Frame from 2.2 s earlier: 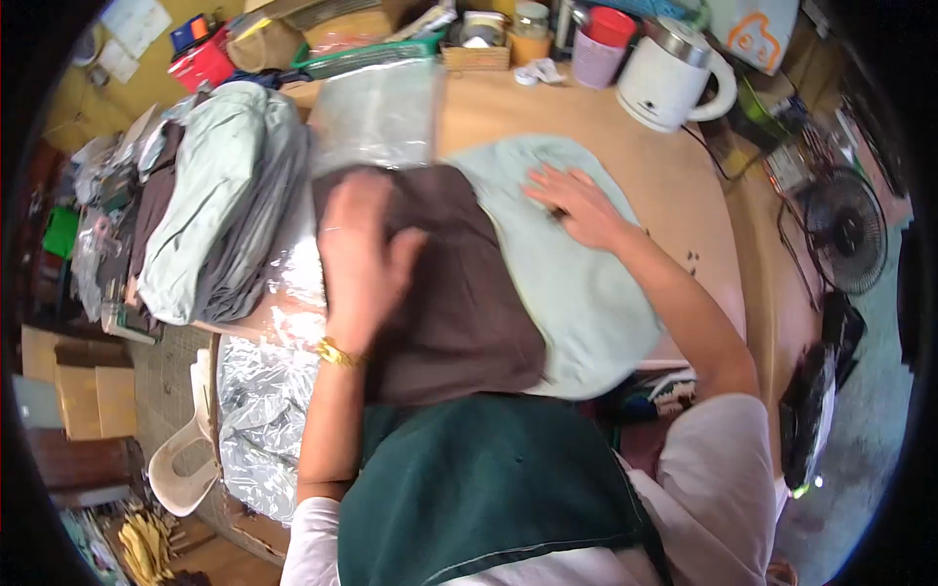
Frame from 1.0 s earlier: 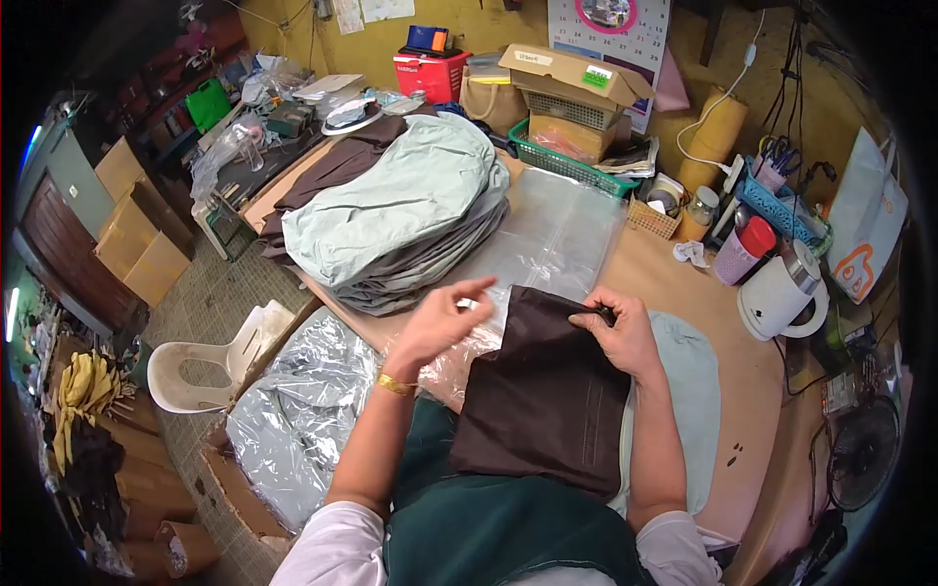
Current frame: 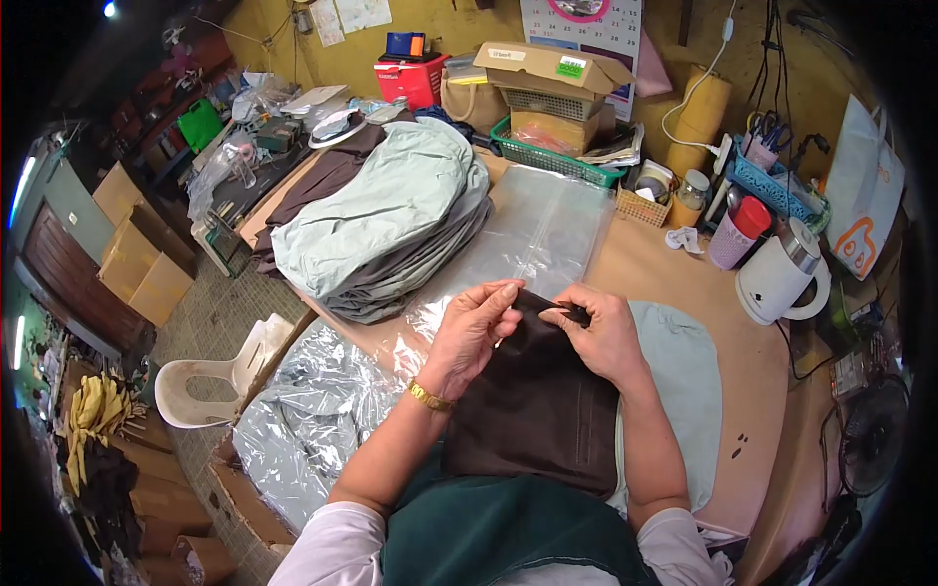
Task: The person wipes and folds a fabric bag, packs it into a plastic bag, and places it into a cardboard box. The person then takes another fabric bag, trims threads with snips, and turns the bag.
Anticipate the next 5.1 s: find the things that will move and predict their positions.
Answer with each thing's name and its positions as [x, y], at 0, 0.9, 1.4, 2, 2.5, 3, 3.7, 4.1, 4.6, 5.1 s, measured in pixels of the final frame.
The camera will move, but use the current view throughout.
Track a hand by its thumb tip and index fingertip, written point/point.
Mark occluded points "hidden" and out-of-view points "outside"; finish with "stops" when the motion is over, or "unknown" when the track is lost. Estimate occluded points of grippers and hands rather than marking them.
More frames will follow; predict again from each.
light green fabric bag with brown lining: [586, 398] [585, 418] [594, 399] [601, 402] [591, 396] [571, 394] [560, 375] [586, 360] [617, 346] [614, 342]
black thread snips: [577, 314] [541, 304] [726, 313] [708, 336] [716, 323] [656, 322] [558, 319] [574, 305] [565, 351] [536, 375]
left hand: [505, 290]/[517, 287] [515, 298]/[522, 308] [358, 262]/[372, 255] [665, 325]/[663, 324] [320, 291]/[320, 301] [298, 298]/[268, 272] [460, 381]/[451, 391] [379, 397]/[381, 410] [506, 417]/[498, 410] [463, 404]/[460, 406]
right hand: [544, 317]/[559, 310] [554, 312]/[558, 298] [715, 312]/[718, 312] [697, 336]/[702, 340] [705, 319]/[711, 319] [544, 293]/[554, 283] [559, 323]/[550, 295] [577, 307]/[563, 280] [570, 355]/[557, 325] [517, 379]/[519, 372]

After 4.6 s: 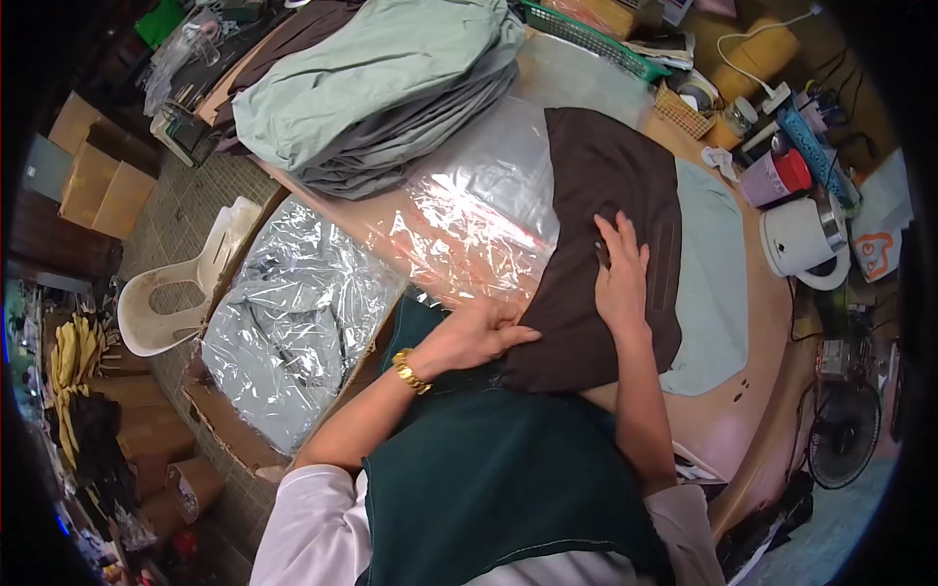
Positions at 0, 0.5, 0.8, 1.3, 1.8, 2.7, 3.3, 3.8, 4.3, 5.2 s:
black thread snips: [602, 253] [579, 281] [584, 289] [586, 293] [531, 315] [527, 295] [569, 270] [567, 283] [539, 315] [564, 290]
left hand: [535, 328]/[522, 316] [485, 310]/[479, 311] [525, 313]/[521, 307] [487, 287]/[499, 294] [485, 297]/[500, 305] [521, 345]/[506, 285] [512, 304]/[513, 280] [480, 281]/[505, 281] [480, 282]/[497, 293] [502, 300]/[501, 267]
right hand: [606, 259]/[598, 221] [552, 283]/[555, 274] [559, 288]/[562, 276] [557, 291]/[565, 275] [535, 322]/[546, 308] [508, 305]/[519, 287] [529, 260]/[554, 268] [536, 279]/[555, 269] [539, 318]/[553, 289] [521, 279]/[544, 283]

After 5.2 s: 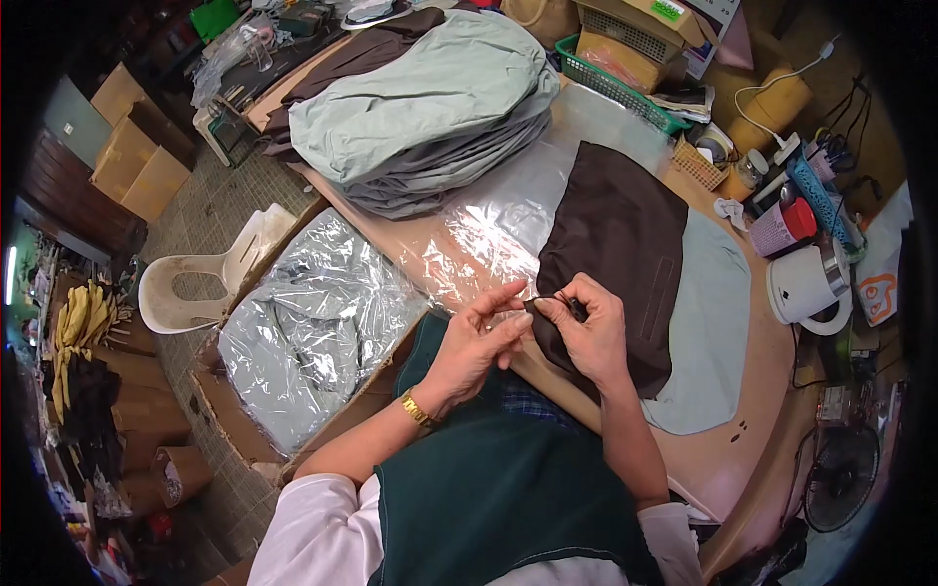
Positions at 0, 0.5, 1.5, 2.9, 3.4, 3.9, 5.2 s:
light green fabric bag with brown lining: [652, 281] [652, 277] [654, 293] [629, 343] [643, 348] outside [622, 249]
black thread snips: [575, 308] [569, 310] hidden [707, 235] stops
left hand: [520, 318]/[521, 291] [510, 298]/[524, 304] [335, 277]/[345, 282] [611, 187]/[610, 176] [579, 353]/[579, 288] [257, 77]/outside [593, 363]/[587, 355]
right hand: [538, 301]/[558, 308] [557, 311]/[573, 290] [630, 343]/[657, 318] [670, 249]/[670, 249] [703, 232]/[700, 217] unknown

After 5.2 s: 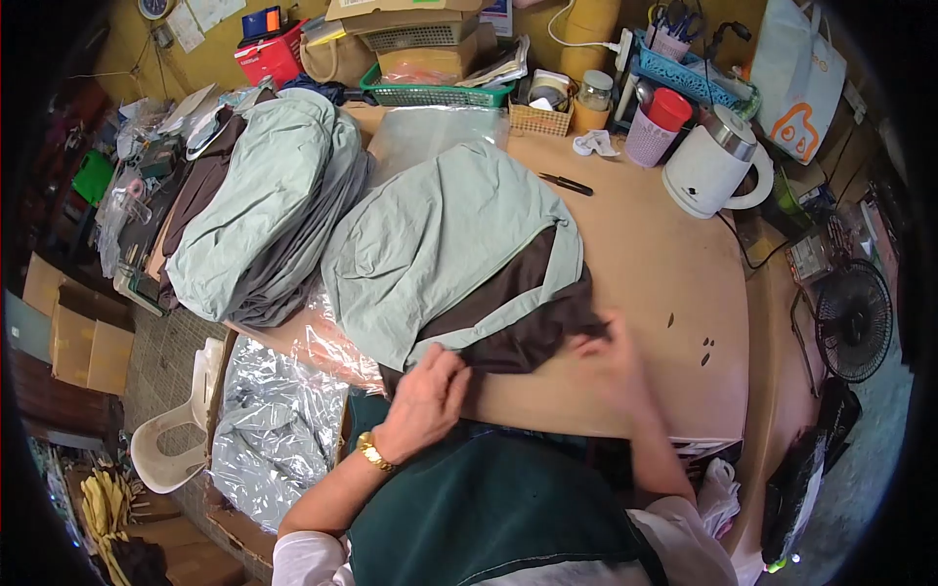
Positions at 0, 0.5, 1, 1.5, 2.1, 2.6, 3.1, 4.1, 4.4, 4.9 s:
light green fabric bag with brown lining: [454, 261] [452, 268] [447, 279] [428, 284] [445, 293] [518, 233] [419, 240] [491, 427] [485, 467] [459, 69]
left hand: [476, 381]/[467, 377] [489, 320]/[487, 314] [468, 352]/[492, 321] [508, 368]/[511, 323] [471, 347]/[466, 316] [513, 362]/[536, 340] [513, 370]/[537, 352] [350, 468]/[320, 441] [325, 496]/[305, 466] [309, 344]/[319, 323]
right hand: [578, 357]/[581, 319] [528, 366]/[530, 357] [537, 355]/[541, 316] [486, 378]/[523, 298] [511, 379]/[521, 353] [465, 313]/[475, 269] [459, 219]/[480, 179] [633, 455]/[633, 418] [660, 479]/[650, 450] [648, 322]/[657, 278]

